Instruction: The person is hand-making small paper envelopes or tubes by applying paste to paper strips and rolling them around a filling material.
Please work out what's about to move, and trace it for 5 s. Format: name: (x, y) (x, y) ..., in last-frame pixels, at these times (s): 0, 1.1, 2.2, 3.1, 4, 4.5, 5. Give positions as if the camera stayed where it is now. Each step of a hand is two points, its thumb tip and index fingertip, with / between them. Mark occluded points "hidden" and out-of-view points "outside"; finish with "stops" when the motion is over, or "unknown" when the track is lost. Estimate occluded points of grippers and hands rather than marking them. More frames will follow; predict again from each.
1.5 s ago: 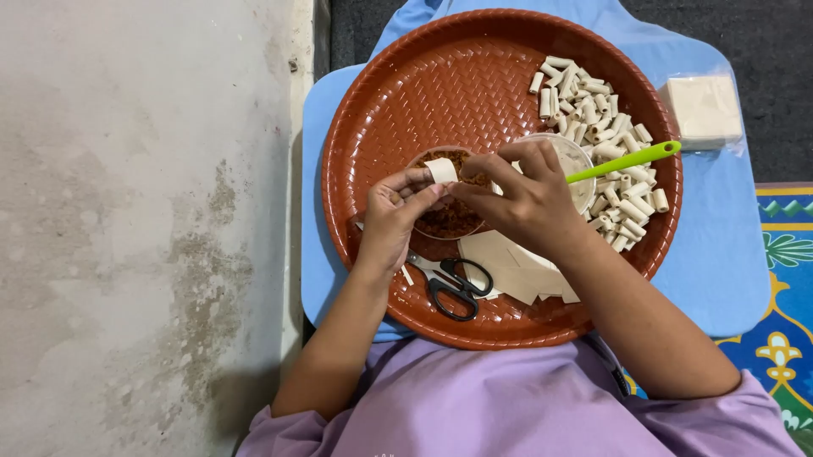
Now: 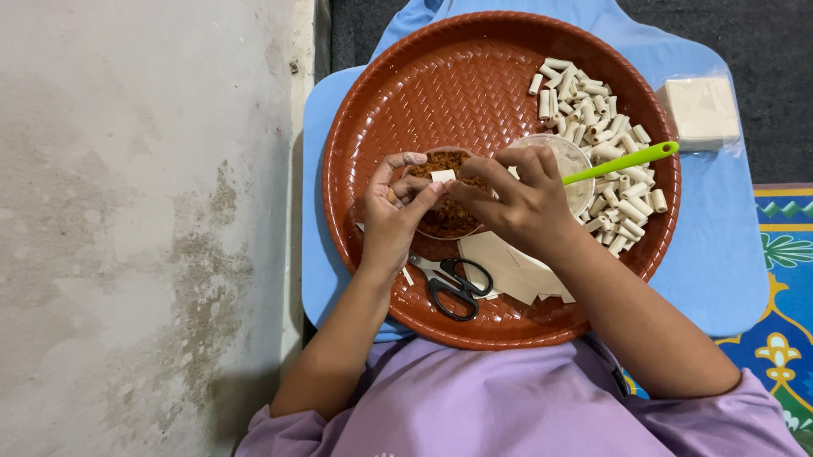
right hand: (462, 176)/(464, 189) (460, 176)/(464, 189) (459, 171)/(483, 177) (456, 176)/(459, 184) (461, 178)/(464, 185) (454, 175)/(460, 183) (454, 178)/(458, 188)

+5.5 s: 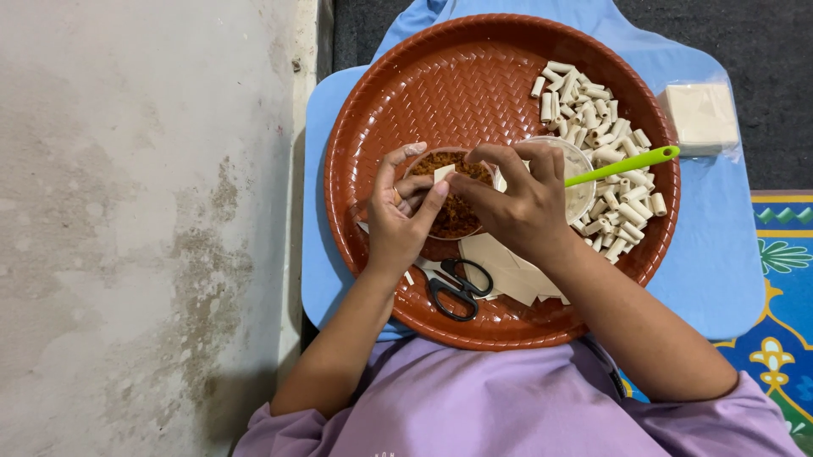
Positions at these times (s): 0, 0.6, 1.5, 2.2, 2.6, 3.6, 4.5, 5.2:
small cream paper strip: (445, 175) (446, 175) (453, 181) (498, 157) (504, 165) (514, 172) (517, 177) (519, 177)
green silicone brush: (603, 171) (603, 171) (603, 171) (603, 171) (586, 169) (629, 229) (641, 224) (638, 229)
left hand: (444, 186)/(418, 146) (445, 184)/(410, 147) (454, 180)/(400, 148) (506, 166)/(466, 125) (510, 175)/(483, 140) (523, 182)/(511, 173) stops
right hand: (462, 169)/(459, 177) (460, 174)/(461, 181) (455, 187)/(459, 175) (606, 173)/(709, 132) (595, 164)/(598, 145) (672, 259)/(670, 247) (683, 262)/(686, 246) (680, 261)/(681, 248)

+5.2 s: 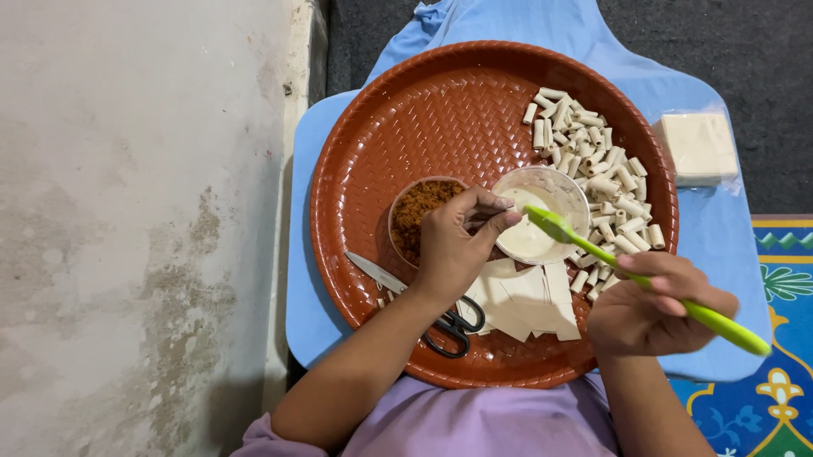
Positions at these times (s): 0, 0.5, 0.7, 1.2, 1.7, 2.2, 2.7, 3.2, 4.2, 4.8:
green silicone brush: (635, 273) (627, 221) (600, 207) (588, 202) stops
left hand: (518, 219)/(506, 211) (510, 210)/(496, 206) (506, 210)/(494, 199) (510, 203)/(489, 188) (519, 214)/(501, 197) (516, 218)/(500, 191) (518, 219)/(492, 181) (517, 216)/(485, 182) (520, 220)/(488, 183) (517, 220)/(487, 176)
right hand: (679, 304)/(679, 287) (657, 209)/(679, 209) (616, 205)/(688, 167) (534, 252)/(560, 235) (521, 222)/(529, 236) (531, 210)/(534, 226) (534, 208)/(538, 220) (530, 208)/(531, 225) (525, 217)/(524, 206) (519, 220)/(529, 215)

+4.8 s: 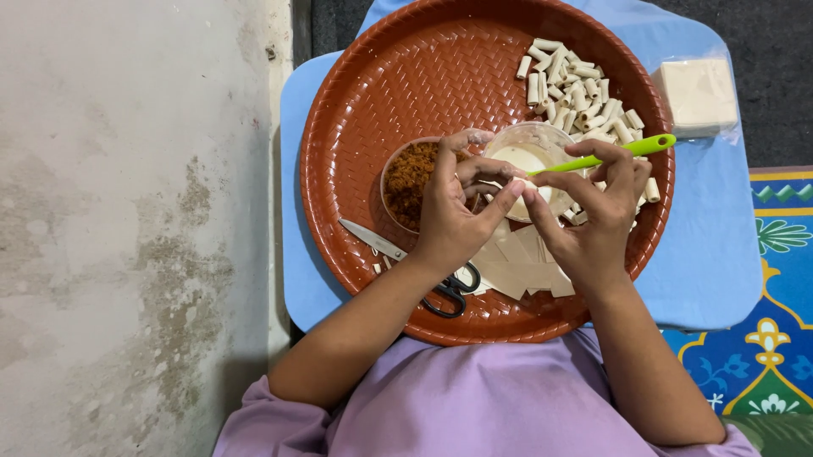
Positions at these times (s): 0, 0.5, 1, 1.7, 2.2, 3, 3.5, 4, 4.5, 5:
small cream paper strip: (525, 184) (634, 154) (632, 168) hidden hidden hidden hidden hidden hidden hidden
small cream paper strip: hidden hidden hidden hidden (547, 246) (509, 231) (462, 177) (423, 160) (453, 196) (456, 192)
left hand: (517, 186)/(487, 139) (502, 183)/(487, 137) (491, 174)/(484, 142) (497, 274)/(502, 260) (490, 284)/(502, 258) (515, 218)/(509, 215) (455, 194)/(456, 184) (428, 185)/(427, 178) (440, 192)/(436, 189) (448, 196)/(438, 194)
right hand: (520, 186)/(531, 180) (628, 158)/(644, 163) (636, 175)/(649, 169) (546, 274)/(559, 253) (546, 277)/(548, 242) (527, 226)/(535, 215) (530, 149)/(533, 141) (460, 171)/(462, 136) (457, 197)/(468, 193) (456, 190)/(462, 179)

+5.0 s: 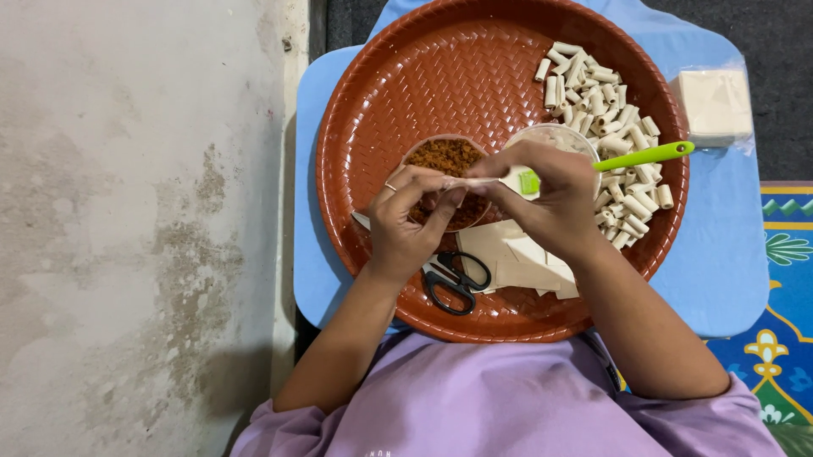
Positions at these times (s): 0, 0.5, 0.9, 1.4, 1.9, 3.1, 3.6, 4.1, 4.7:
small cream paper strip: (473, 183) (428, 155) (417, 149) (419, 150) (423, 150) (436, 151) (436, 153) (429, 151) (437, 154)
left hand: (464, 186)/(454, 184) (425, 175)/(427, 171) (420, 169)/(418, 164) (422, 167)/(419, 159) (423, 168)/(424, 157) (433, 178)/(433, 163) (442, 177)/(435, 162) (436, 171)/(426, 160) (445, 178)/(434, 162)
right hand: (472, 181)/(479, 170) (571, 109)/(608, 54) (463, 180)/(465, 160) (468, 178)/(475, 167) (474, 168)/(480, 165) (453, 172)/(457, 169) (455, 163)/(459, 165) (469, 167)/(477, 168) (454, 170)/(453, 173)

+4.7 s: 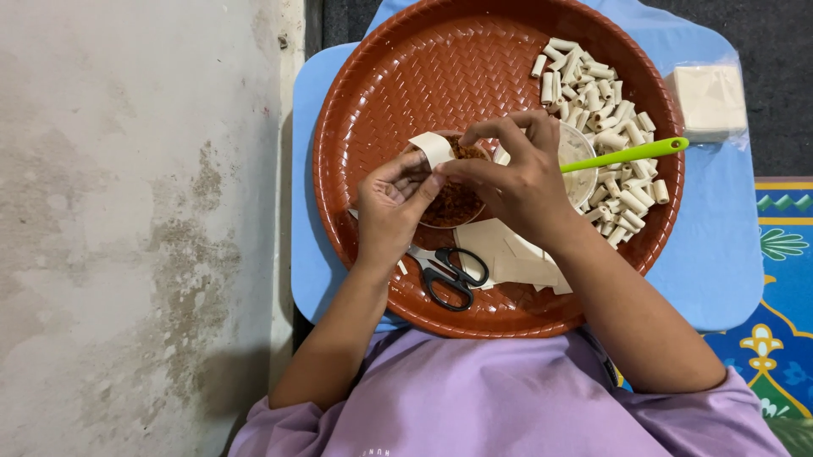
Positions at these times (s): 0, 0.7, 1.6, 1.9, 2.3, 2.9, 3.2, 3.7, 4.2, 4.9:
left hand: (442, 174)/(431, 158) (436, 175)/(425, 155) (442, 180)/(431, 159) (452, 179)/(437, 157) (438, 170)/(430, 157) (433, 169)/(430, 160) (443, 173)/(434, 164) (435, 170)/(425, 161) (434, 165)/(414, 158) (445, 171)/(439, 162)
right hand: (451, 166)/(450, 169) (458, 164)/(457, 168) (456, 166)/(460, 166) (456, 165)/(458, 166) (457, 163)/(460, 168) (453, 168)/(455, 174) (456, 172)/(457, 172) (457, 164)/(464, 176) (457, 155)/(467, 174) (459, 163)/(464, 168)

